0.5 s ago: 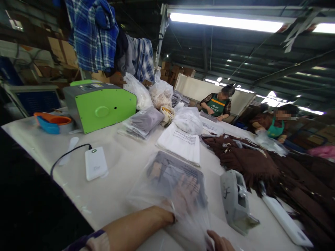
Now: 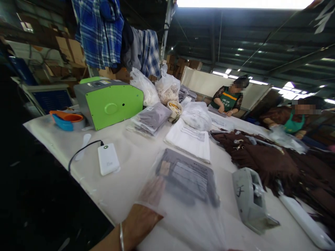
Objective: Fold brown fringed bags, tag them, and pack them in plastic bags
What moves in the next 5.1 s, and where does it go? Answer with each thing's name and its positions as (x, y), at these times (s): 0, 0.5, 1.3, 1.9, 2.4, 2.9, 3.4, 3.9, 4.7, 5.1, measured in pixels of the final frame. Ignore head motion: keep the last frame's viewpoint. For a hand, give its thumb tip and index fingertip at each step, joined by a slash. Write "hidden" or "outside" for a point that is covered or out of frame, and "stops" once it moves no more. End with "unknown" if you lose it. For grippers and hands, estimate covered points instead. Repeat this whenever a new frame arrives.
left hand: (165, 210)/(173, 193) (143, 231)/(154, 222) (129, 209)/(139, 201) (122, 216)/(133, 210) (125, 214)/(133, 206) (127, 208)/(143, 193) (145, 191)/(148, 190) (152, 169)/(154, 177) (162, 169)/(162, 169) (184, 215)/(193, 194)

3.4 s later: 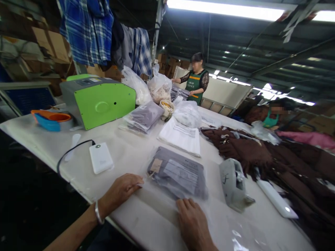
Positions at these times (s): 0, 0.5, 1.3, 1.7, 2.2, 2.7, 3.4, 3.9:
left hand: (140, 186)/(143, 185) (147, 164)/(148, 172) (156, 164)/(156, 164) (177, 205)/(185, 186) (180, 207)/(186, 186) (177, 206)/(186, 186) (176, 210)/(184, 187) (183, 211)/(186, 186)
right hand: (185, 213)/(178, 212) (219, 205)/(214, 206) (204, 195)/(206, 202) (252, 201)/(253, 207) (246, 183)/(242, 188) (251, 214)/(251, 225) (192, 186)/(191, 178) (254, 184)/(256, 194)

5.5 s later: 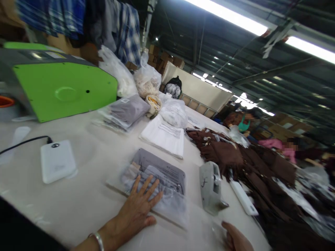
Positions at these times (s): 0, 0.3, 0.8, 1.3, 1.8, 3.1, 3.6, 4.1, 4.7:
clear plastic bag with folded brown bag inside: (155, 187) (154, 186) (149, 185) (148, 186) (150, 187) (153, 184) (154, 186) (147, 187) (149, 183)
left hand: (155, 219)/(163, 193) (157, 224)/(162, 194) (158, 201)/(161, 194) (157, 209)/(161, 193) (157, 204)/(161, 194) (152, 213)/(163, 193) (153, 217)/(164, 194) (158, 219)/(161, 194) (157, 217)/(163, 193)

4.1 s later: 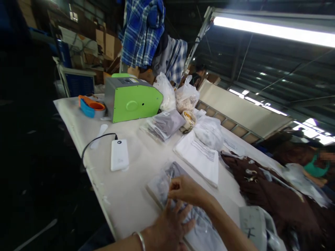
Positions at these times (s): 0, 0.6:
right hand: (171, 195)/(171, 196) (171, 169)/(176, 157)

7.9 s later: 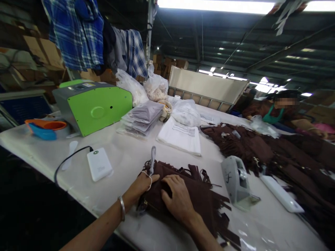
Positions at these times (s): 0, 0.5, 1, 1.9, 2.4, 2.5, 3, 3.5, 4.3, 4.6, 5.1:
brown fringed bag with wrist strap and tag: (183, 199) (179, 200) (207, 215) (173, 193) (171, 189) (170, 189) (171, 191) (174, 190) (183, 184) (178, 147) (172, 189)
left hand: (161, 178)/(157, 177) (161, 179)/(160, 181) (193, 179)/(190, 176) (119, 175)/(117, 169) (107, 180)/(115, 170) (117, 178)/(127, 170) (133, 199)/(135, 192) (166, 203)/(171, 193) (148, 150)/(156, 150) (154, 138)/(160, 138) (138, 198)/(148, 192)
right hand: (165, 191)/(161, 184) (183, 187)/(182, 178) (240, 188)/(234, 177) (158, 187)/(160, 171) (148, 193)/(149, 176) (146, 196)/(147, 179) (177, 207)/(175, 190) (170, 223)/(173, 193) (203, 176)/(200, 172) (200, 154)/(195, 152) (212, 214)/(196, 203)

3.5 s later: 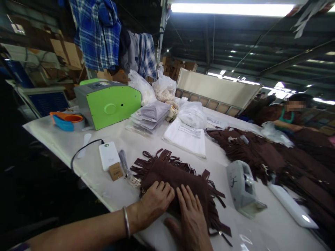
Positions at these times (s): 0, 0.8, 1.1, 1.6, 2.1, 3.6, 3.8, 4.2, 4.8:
brown fringed bag with wrist strap and tag: (176, 187) (187, 180) (184, 145) (175, 186) (169, 187) (182, 191) (185, 190) (185, 196) (177, 186)
left hand: (168, 198)/(173, 190) (155, 145)/(162, 145) (161, 135)/(167, 135) (143, 190)/(152, 186) (133, 172)/(141, 163) (154, 176)/(158, 174) (154, 172)/(158, 168) (178, 168)/(181, 166) (144, 176)/(145, 174)
right hand: (171, 218)/(175, 190) (207, 174)/(204, 170) (205, 154)/(200, 152) (213, 216)/(197, 202) (184, 191)/(177, 180) (164, 173)/(164, 164) (165, 173)/(164, 164) (191, 160)/(184, 158) (165, 181)/(158, 184)

